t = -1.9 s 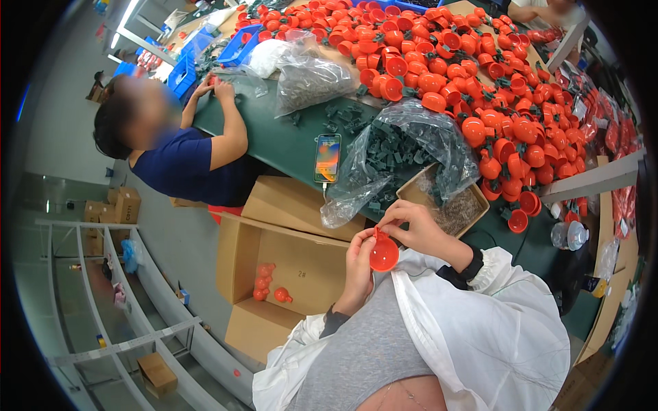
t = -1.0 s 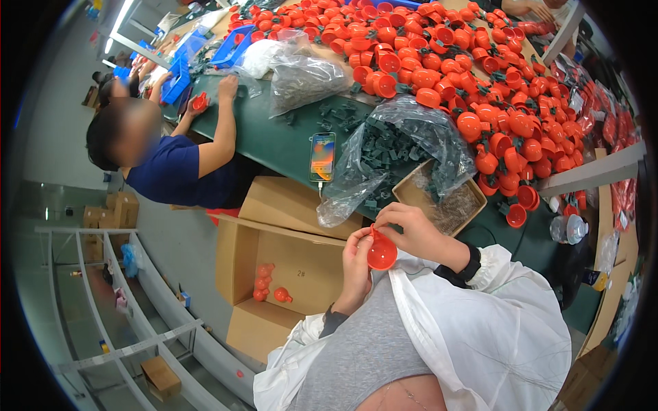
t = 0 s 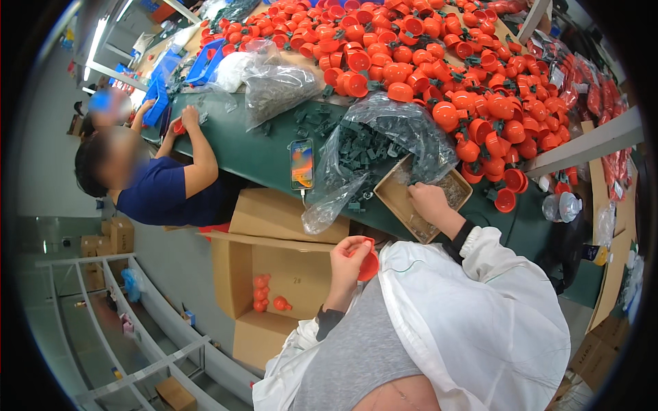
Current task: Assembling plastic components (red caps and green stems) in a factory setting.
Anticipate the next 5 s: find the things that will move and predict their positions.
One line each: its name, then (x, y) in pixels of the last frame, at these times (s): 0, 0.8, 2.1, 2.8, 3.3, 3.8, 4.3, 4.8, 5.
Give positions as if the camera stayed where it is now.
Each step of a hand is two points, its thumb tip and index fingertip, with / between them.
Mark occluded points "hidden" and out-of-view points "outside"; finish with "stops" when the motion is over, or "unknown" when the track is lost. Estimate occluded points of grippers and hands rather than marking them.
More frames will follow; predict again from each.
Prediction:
red plastic cap: (367, 264) (384, 238) (353, 237) (369, 234) (370, 236) (372, 240) (372, 241) (371, 239) (373, 236)
dark green plastic stem: hidden hidden hidden (407, 185) (401, 189) (388, 212) (385, 219) (388, 221) (390, 214)
left hand: (365, 241)/(364, 239) (375, 218)/(383, 215) (337, 229)/(350, 213) (353, 227)/(370, 210) (351, 226)/(373, 215) (352, 228)/(374, 221) (351, 228)/(371, 221) (351, 224)/(371, 220) (353, 222)/(373, 215)
right hand: (410, 196)/(410, 191) (418, 201)/(417, 198) (382, 158)/(378, 151) (411, 178)/(399, 179) (400, 201)/(392, 184) (391, 227)/(379, 207) (388, 231)/(374, 216) (388, 232)/(376, 218) (390, 225)/(378, 210)

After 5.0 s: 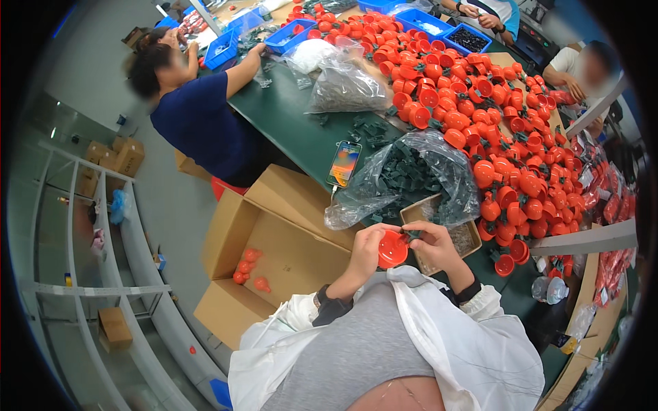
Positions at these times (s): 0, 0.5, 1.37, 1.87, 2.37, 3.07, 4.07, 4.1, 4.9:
red plastic cap: (392, 249) (393, 251) (382, 244) (419, 203) hidden hidden hidden hidden hidden
red plastic cap: (262, 284) (262, 284) (262, 284) (262, 284) (262, 284) (268, 278) (407, 242) (407, 242) (395, 249)
left hand: (380, 229)/(398, 231) (380, 233)/(399, 231) (394, 238)/(389, 236) (345, 239)/(348, 228) (286, 301)/(284, 302) (285, 269)/(280, 268) (380, 241)/(392, 233) (383, 241)/(392, 234) (400, 254)/(401, 238)
right hand: (410, 245)/(404, 228) (412, 247)/(406, 230) (402, 252)/(398, 236) (444, 209)/(440, 199) (435, 233)/(431, 228) (434, 236)/(434, 231) (415, 245)/(414, 241) stops

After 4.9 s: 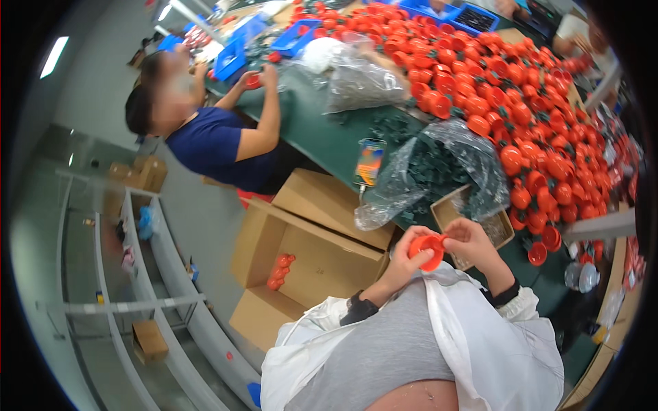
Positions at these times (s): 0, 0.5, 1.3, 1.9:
red plastic cap: (427, 252) (412, 274) (441, 263) (451, 275)
left hand: (432, 252)/(431, 235) (431, 252)/(426, 253) (417, 248)/(420, 250) (412, 245)/(418, 247)
right hand: (445, 244)/(445, 235) (442, 226)/(443, 218) (462, 222)/(460, 220) (431, 217)/(428, 213)

